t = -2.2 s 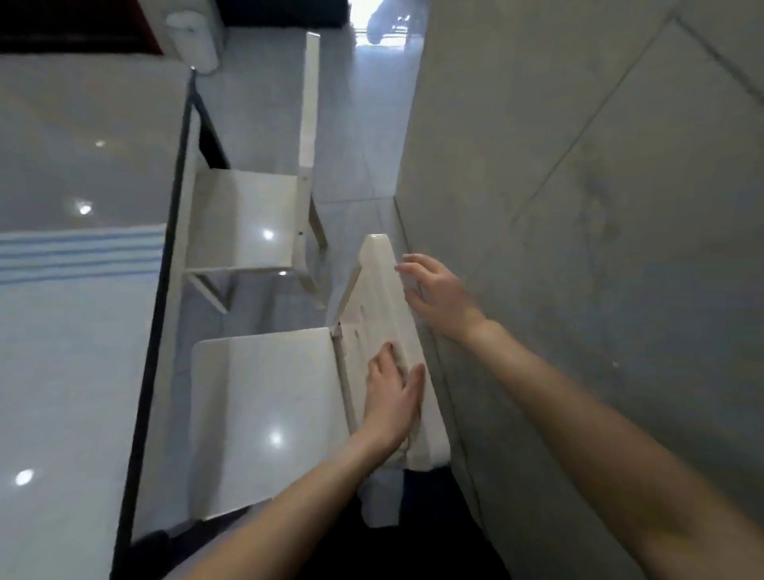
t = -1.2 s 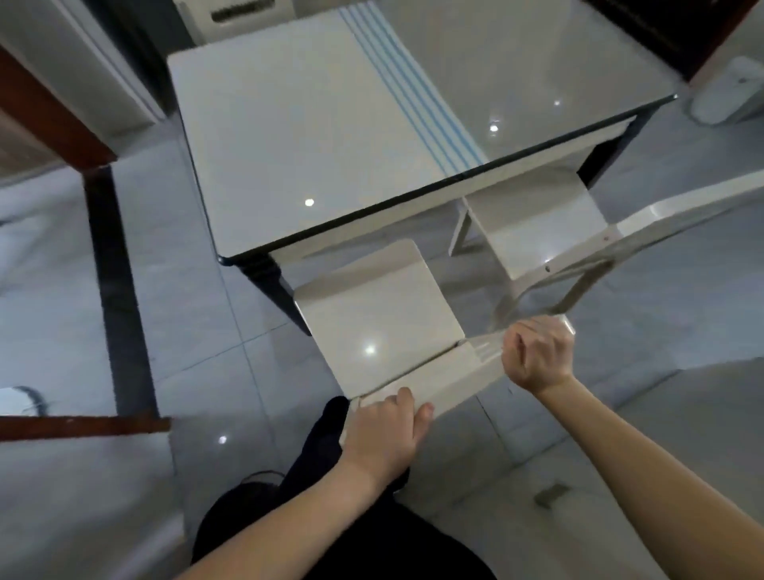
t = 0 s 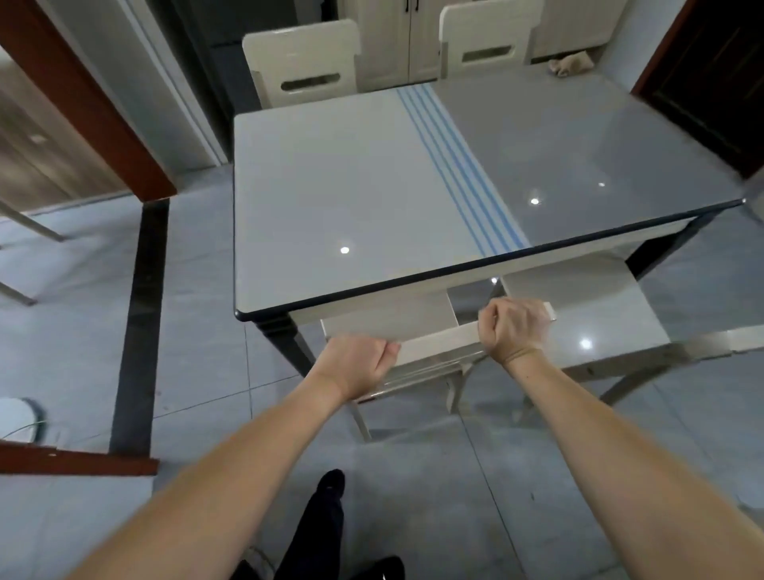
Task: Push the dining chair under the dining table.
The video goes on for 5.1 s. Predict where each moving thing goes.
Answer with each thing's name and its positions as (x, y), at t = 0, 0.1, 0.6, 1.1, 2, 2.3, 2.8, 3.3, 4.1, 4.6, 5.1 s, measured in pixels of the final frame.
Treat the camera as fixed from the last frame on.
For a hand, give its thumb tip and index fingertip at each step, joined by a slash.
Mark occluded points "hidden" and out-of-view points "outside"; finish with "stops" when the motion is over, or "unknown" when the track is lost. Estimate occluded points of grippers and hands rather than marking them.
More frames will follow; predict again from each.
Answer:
white wooden dining chair: (412, 356) (422, 344) (409, 315) (409, 314) (394, 320) stops
white wooden dining chair: (621, 344) (621, 344) (621, 344) (621, 344) (621, 344) (621, 344) (621, 344) (628, 331) (633, 326) (642, 322) (665, 299)
left hand: (396, 338)/(378, 359) (394, 318)/(376, 341) (386, 267)/(367, 291) (379, 265)/(362, 286) (502, 367)/(499, 368) (545, 388)/(544, 396) outside outside/(763, 331) outside/(753, 300) outside/(745, 314) outside
right hand: (491, 305)/(495, 327) (486, 289)/(491, 312) (470, 240)/(473, 263) (463, 239)/(471, 261) (634, 505)/(629, 489) (739, 540)/(731, 523) outside outside outside outside outside

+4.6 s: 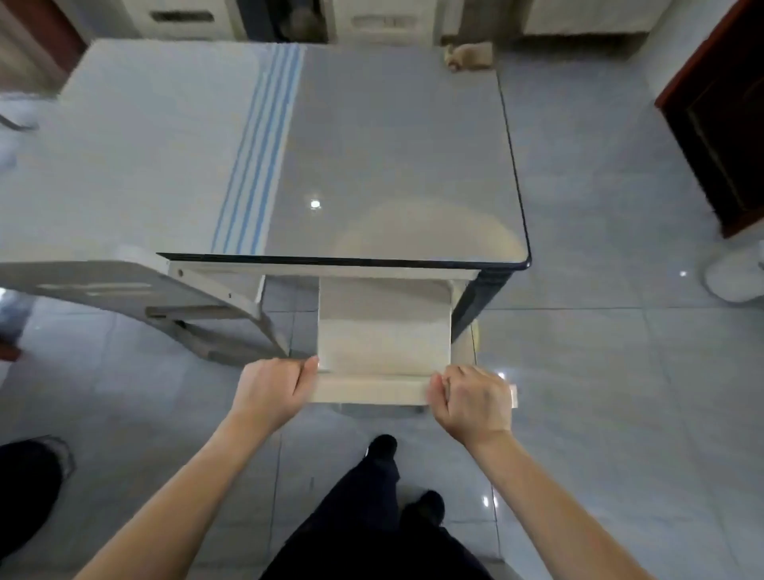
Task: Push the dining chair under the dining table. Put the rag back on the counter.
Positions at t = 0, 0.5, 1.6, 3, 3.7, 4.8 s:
white wooden dining chair: (382, 362) (400, 347) (380, 320) (388, 299) (380, 306) (380, 306)
left hand: (314, 359)/(292, 390) (353, 332)/(333, 365) (321, 269)/(309, 295) (306, 244)/(299, 267) (448, 371)/(453, 378) (619, 224)/(629, 230)
right hand: (440, 373)/(454, 396) (486, 323)/(499, 349) (445, 277)/(456, 299) (451, 286)/(452, 268) (624, 535)/(609, 528) outside

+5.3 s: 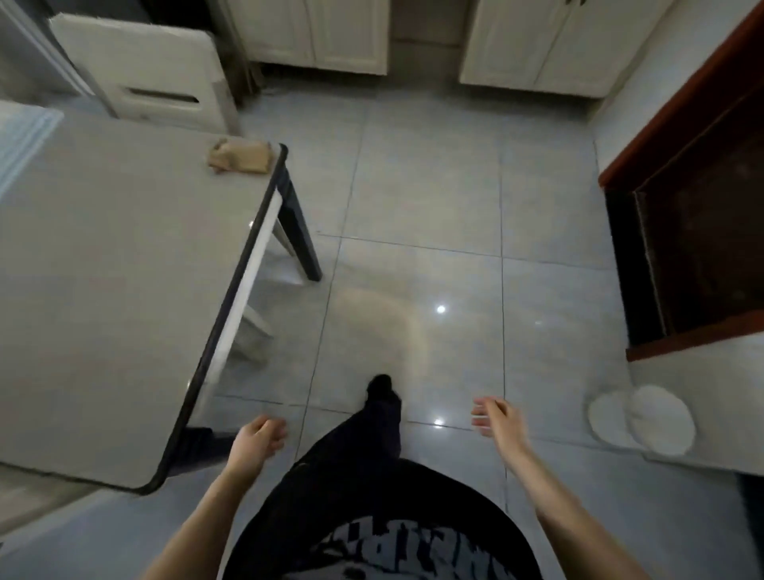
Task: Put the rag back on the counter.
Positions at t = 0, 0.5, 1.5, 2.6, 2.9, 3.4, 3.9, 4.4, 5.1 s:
tan rag: (240, 157) (240, 157) (240, 157) (462, 171) (488, 153) (469, 86) (476, 19) outside outside
left hand: (275, 426)/(285, 433) (333, 243)/(340, 248) (248, 218)/(227, 220) (346, 223)/(354, 223) (357, 180)/(366, 183) (357, 101)/(363, 103) (376, 15)/(383, 17) outside outside
right hand: (483, 405)/(474, 408) (497, 281)/(488, 284) (241, 140)/(239, 134) (464, 170)/(468, 181) (492, 152)/(495, 163) (473, 82)/(476, 94) (480, 13)/(479, 25) outside outside

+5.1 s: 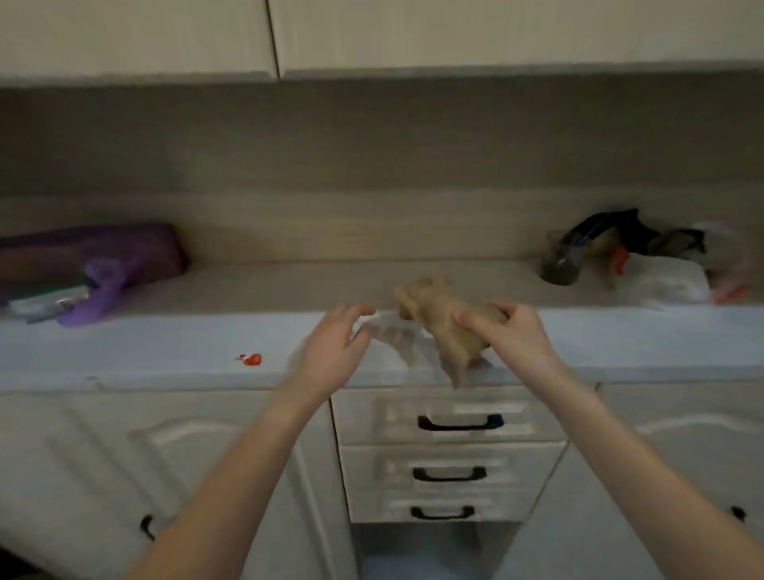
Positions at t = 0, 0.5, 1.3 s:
tan rag: (445, 325) (428, 337) (429, 322)
left hand: (371, 324)/(373, 314) (401, 306)/(393, 301) (395, 306)/(387, 307)
right hand: (455, 312)/(463, 314) (437, 332)/(439, 324) (454, 301)/(452, 303)

